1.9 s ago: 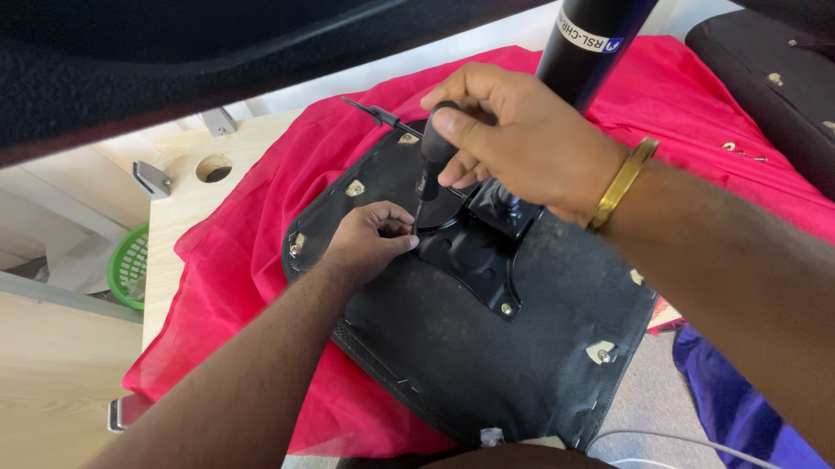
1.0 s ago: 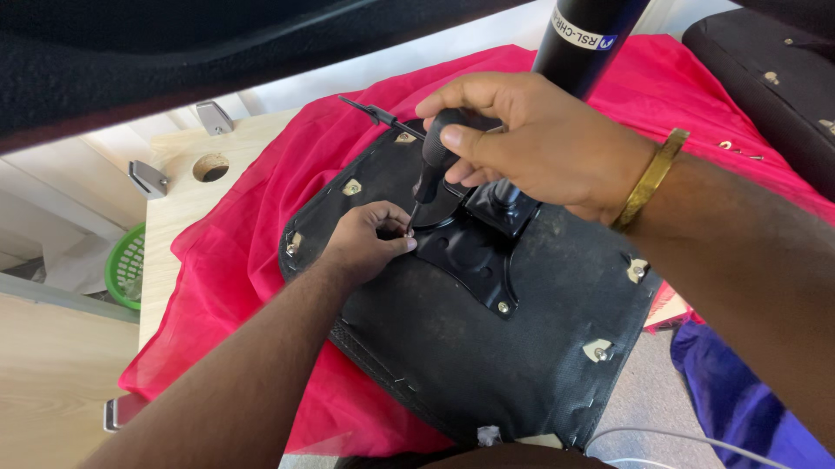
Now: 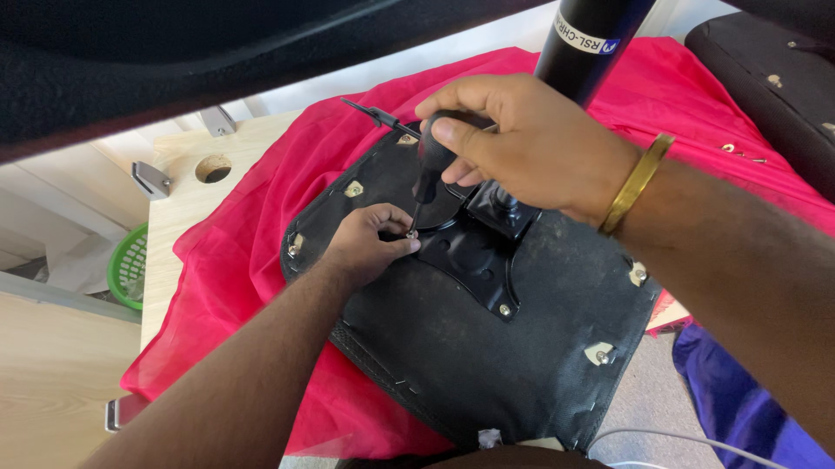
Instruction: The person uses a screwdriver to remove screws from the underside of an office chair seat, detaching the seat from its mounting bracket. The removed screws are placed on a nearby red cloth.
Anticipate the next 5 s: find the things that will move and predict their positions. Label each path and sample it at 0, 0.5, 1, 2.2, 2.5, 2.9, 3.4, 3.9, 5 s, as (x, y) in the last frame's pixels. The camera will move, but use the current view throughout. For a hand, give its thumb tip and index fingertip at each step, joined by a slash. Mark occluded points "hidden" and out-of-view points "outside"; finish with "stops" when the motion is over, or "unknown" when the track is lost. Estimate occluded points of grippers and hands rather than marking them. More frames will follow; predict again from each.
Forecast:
right hand: (438, 131)/(417, 118) (438, 121)/(434, 117) (433, 126)/(415, 114) (425, 140)/(403, 111) (426, 141)/(406, 111) (416, 138)/(421, 118) (441, 141)/(429, 119) (449, 145)/(423, 117) (434, 143)/(425, 127)

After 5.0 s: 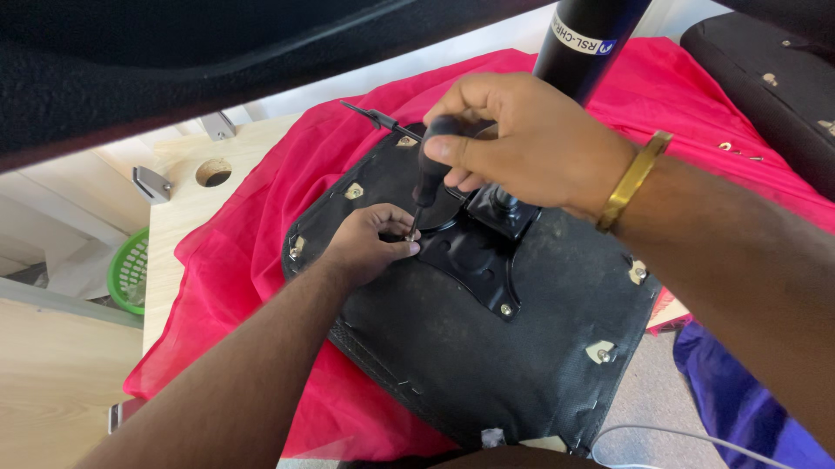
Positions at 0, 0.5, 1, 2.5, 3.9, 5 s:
black-handled screwdriver: (432, 167) (438, 162) (436, 169) (432, 175) (450, 173) (468, 190)
right hand: (435, 146)/(426, 131) (442, 151)/(424, 126) (448, 149)/(425, 124) (426, 152)/(435, 137) (461, 151)/(456, 138) (466, 207)/(464, 172)

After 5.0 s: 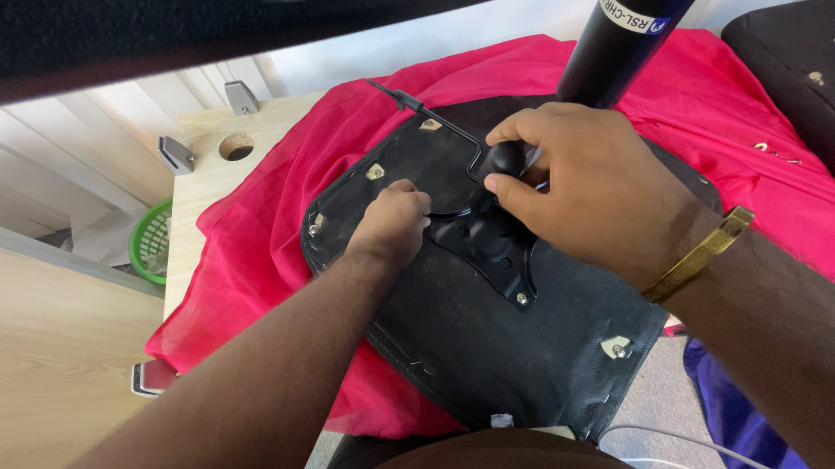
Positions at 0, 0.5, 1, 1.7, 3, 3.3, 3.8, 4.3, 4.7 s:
black-handled screwdriver: (501, 169) (504, 175) (510, 183) (515, 186) (507, 156) (495, 163) (489, 163) (484, 166) (482, 165)
small silver screw: hidden hidden hidden (420, 223) hidden (437, 216) stops
left hand: (425, 220)/(427, 217) (417, 232)/(431, 229) (421, 218)/(429, 222) (416, 221)/(416, 215) (434, 215)/(435, 219) (434, 222)/(413, 197) (434, 223)/(410, 202) stops
right hand: (498, 187)/(498, 150) (497, 192)/(500, 159) (502, 200)/(507, 165) (510, 204)/(517, 167) (513, 169)/(513, 133) (506, 173)/(506, 136) (497, 173)/(495, 138) (494, 177)/(493, 142) (486, 171)/(488, 133)

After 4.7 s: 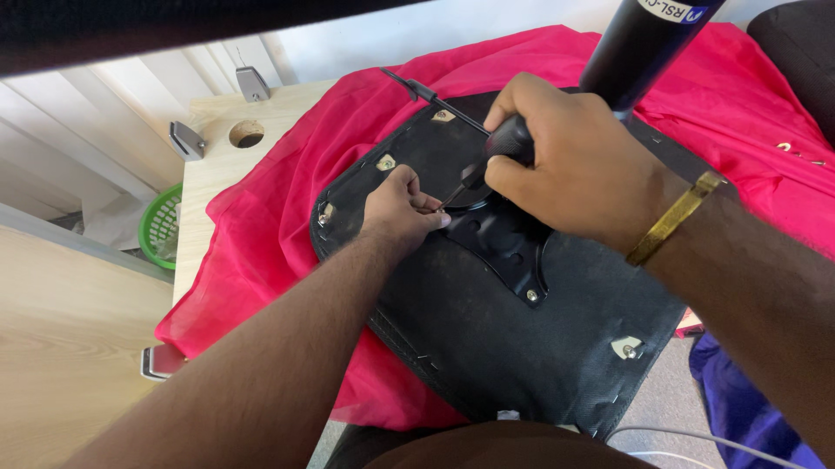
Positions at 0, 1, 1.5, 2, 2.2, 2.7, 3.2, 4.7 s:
black-handled screwdriver: (493, 156) (494, 146) (497, 151) (509, 145) (506, 148) (507, 148) (503, 150) (491, 149)
right hand: (498, 163)/(501, 123) (503, 142)/(517, 101) (511, 146)/(522, 107) (525, 146)/(535, 104) (522, 147)/(531, 107) (514, 146)/(531, 105) (508, 146)/(529, 105) (491, 139)/(513, 100)

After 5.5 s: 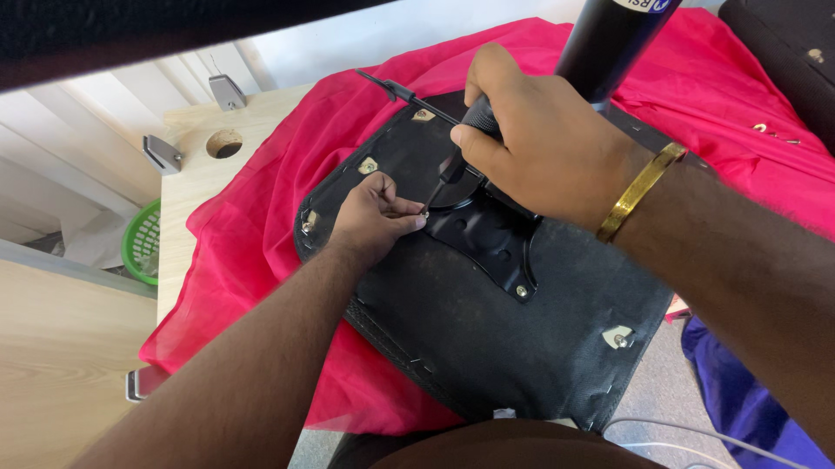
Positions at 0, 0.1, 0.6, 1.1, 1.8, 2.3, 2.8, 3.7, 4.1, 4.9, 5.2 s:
black-handled screwdriver: (463, 146) (461, 146) (455, 129) (449, 125) (447, 123) (450, 127) (437, 132) (437, 126) (434, 129) (443, 139) (444, 152)
right hand: (460, 135)/(482, 98) (457, 130)/(477, 95) (449, 83)/(443, 95) (471, 62)/(440, 89) (446, 72)/(441, 86) (473, 68)/(437, 79) (449, 83)/(411, 90) (443, 81)/(422, 89) (438, 87)/(411, 94) (436, 101)/(429, 98) (435, 111)/(421, 106)

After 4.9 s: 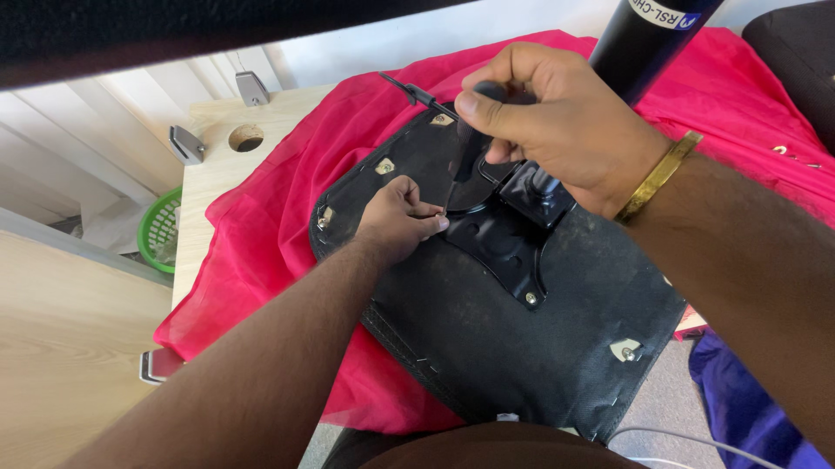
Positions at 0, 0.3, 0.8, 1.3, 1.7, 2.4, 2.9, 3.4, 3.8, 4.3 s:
black-handled screwdriver: (470, 141) (470, 154) (494, 128) (491, 135) (490, 135) (495, 142) (494, 142) (496, 147) stops
right hand: (466, 103)/(459, 100) (465, 112)/(450, 107) (490, 105)/(487, 92) (495, 106)/(490, 93) (490, 108)/(490, 93) (484, 108)/(522, 108) (485, 106)/(525, 107) (485, 112)/(531, 115) (485, 112)/(531, 116) (479, 121)/(526, 120)

